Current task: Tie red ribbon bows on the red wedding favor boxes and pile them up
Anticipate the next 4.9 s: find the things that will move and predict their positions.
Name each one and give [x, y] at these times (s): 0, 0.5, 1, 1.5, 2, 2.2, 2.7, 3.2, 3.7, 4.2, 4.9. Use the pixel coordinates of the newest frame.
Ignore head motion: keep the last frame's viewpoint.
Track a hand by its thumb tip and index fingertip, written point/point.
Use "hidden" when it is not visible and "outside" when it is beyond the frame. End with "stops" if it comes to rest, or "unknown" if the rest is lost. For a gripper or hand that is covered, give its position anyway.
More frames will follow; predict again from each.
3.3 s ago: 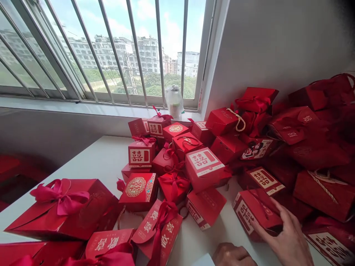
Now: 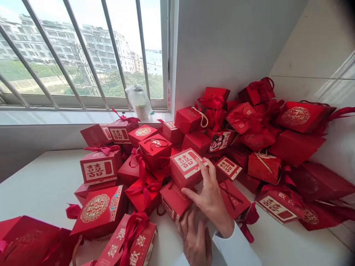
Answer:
red box with cartoon couple and tan loop: [220, 141] [220, 141] [215, 143] [225, 148] [222, 151] [227, 154] [237, 188] [217, 243] [218, 258] [216, 258] [217, 261]
left hand: [201, 227]/[208, 220] [204, 232]/[213, 226] [205, 231]/[212, 235] [209, 232]/[214, 240] [207, 238]/[216, 244] [207, 238]/[217, 243] [210, 222]/[212, 211] [201, 252]/[197, 226] outside/[195, 231] outside/[211, 264] [219, 256]/[218, 256]
right hand: [186, 185]/[198, 158] [201, 179]/[206, 155] [212, 136]/[215, 133] [235, 144]/[230, 135] [215, 138]/[224, 137] [223, 139]/[229, 137] [253, 196]/[257, 181] outside/[243, 235] outside/[225, 245] outside/[224, 240] [227, 252]/[223, 250]

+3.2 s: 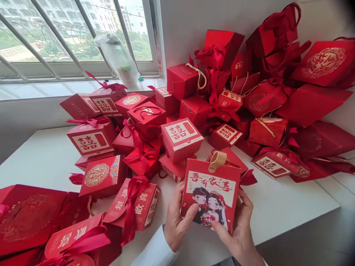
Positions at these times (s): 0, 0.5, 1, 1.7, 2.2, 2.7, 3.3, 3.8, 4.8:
red box with cartoon couple and tan loop: [210, 197] [210, 206] [208, 207] [209, 209] [209, 206] [207, 205] [206, 202] [204, 203] [205, 210]
left hand: [195, 204]/[192, 185] [202, 215]/[188, 190] [202, 217]/[203, 212] [211, 206]/[209, 206] [208, 196]/[209, 208] [206, 196]/[208, 206] [210, 203]/[213, 203] [206, 202]/[207, 205] [216, 216]/[208, 204]
right hand: [216, 216]/[234, 190] [217, 218]/[217, 198] [218, 217]/[216, 195] [218, 203]/[215, 201] [213, 210]/[215, 193] [215, 205]/[218, 206] [215, 204]/[214, 205] [213, 202]/[211, 208] [216, 201]/[213, 197]

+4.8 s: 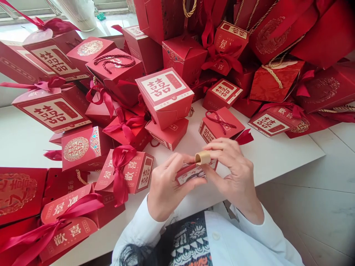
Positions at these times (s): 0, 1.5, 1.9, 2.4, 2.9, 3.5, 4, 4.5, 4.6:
left hand: [206, 174]/[198, 164] [195, 170]/[200, 169] [195, 174]/[199, 174] [195, 176]/[198, 177] [194, 196]/[197, 174] [189, 182]/[191, 163] [177, 165]/[185, 157] [187, 168]/[185, 155] [183, 162]/[172, 146]
right hand: [205, 161]/[202, 158] [204, 165]/[204, 168] [205, 168]/[203, 171] [205, 170]/[201, 172] [218, 172]/[209, 175] [232, 157]/[229, 156] [219, 158]/[214, 157] [215, 169]/[212, 160] [214, 184]/[210, 162]

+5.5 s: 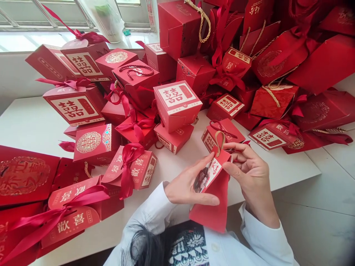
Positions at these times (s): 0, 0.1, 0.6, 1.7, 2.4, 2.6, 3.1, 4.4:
red box with cartoon couple and tan loop: [212, 188] [211, 187] [206, 160] [204, 163] [200, 169] [200, 170] [203, 171] [201, 178]
left hand: [222, 205]/[219, 152] [220, 198]/[215, 151] [221, 185]/[194, 138] [186, 167]/[184, 169] [188, 171]/[188, 169] [188, 172]/[189, 173] [190, 181]/[187, 167] [195, 199]/[192, 171]
right hand: [222, 163]/[225, 146] [222, 163]/[226, 146] [223, 164]/[216, 158] [236, 161]/[220, 150] [216, 166]/[210, 161] [216, 167]/[210, 162] [218, 172]/[212, 169] [201, 188]/[196, 165]

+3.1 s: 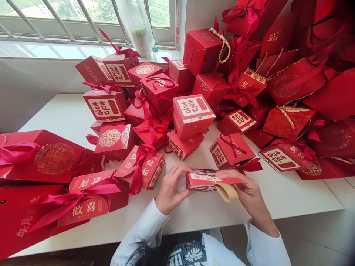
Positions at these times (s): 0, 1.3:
red box with cartoon couple and tan loop: [210, 181] [206, 187]
left hand: [196, 189]/[194, 174] [198, 208]/[198, 179]
right hand: [226, 185]/[220, 180] [205, 199]/[202, 174]

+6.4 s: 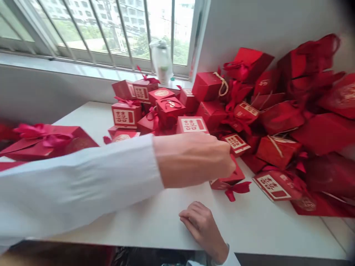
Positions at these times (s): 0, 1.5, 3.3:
red box with cord handle and ribbon bow: [229, 176] [217, 166] [220, 176]
left hand: [219, 168]/[213, 178] [209, 186]/[203, 155] [199, 168]/[204, 166]
right hand: [182, 217]/[180, 220] [212, 188]/[224, 177] [210, 192]/[250, 180]

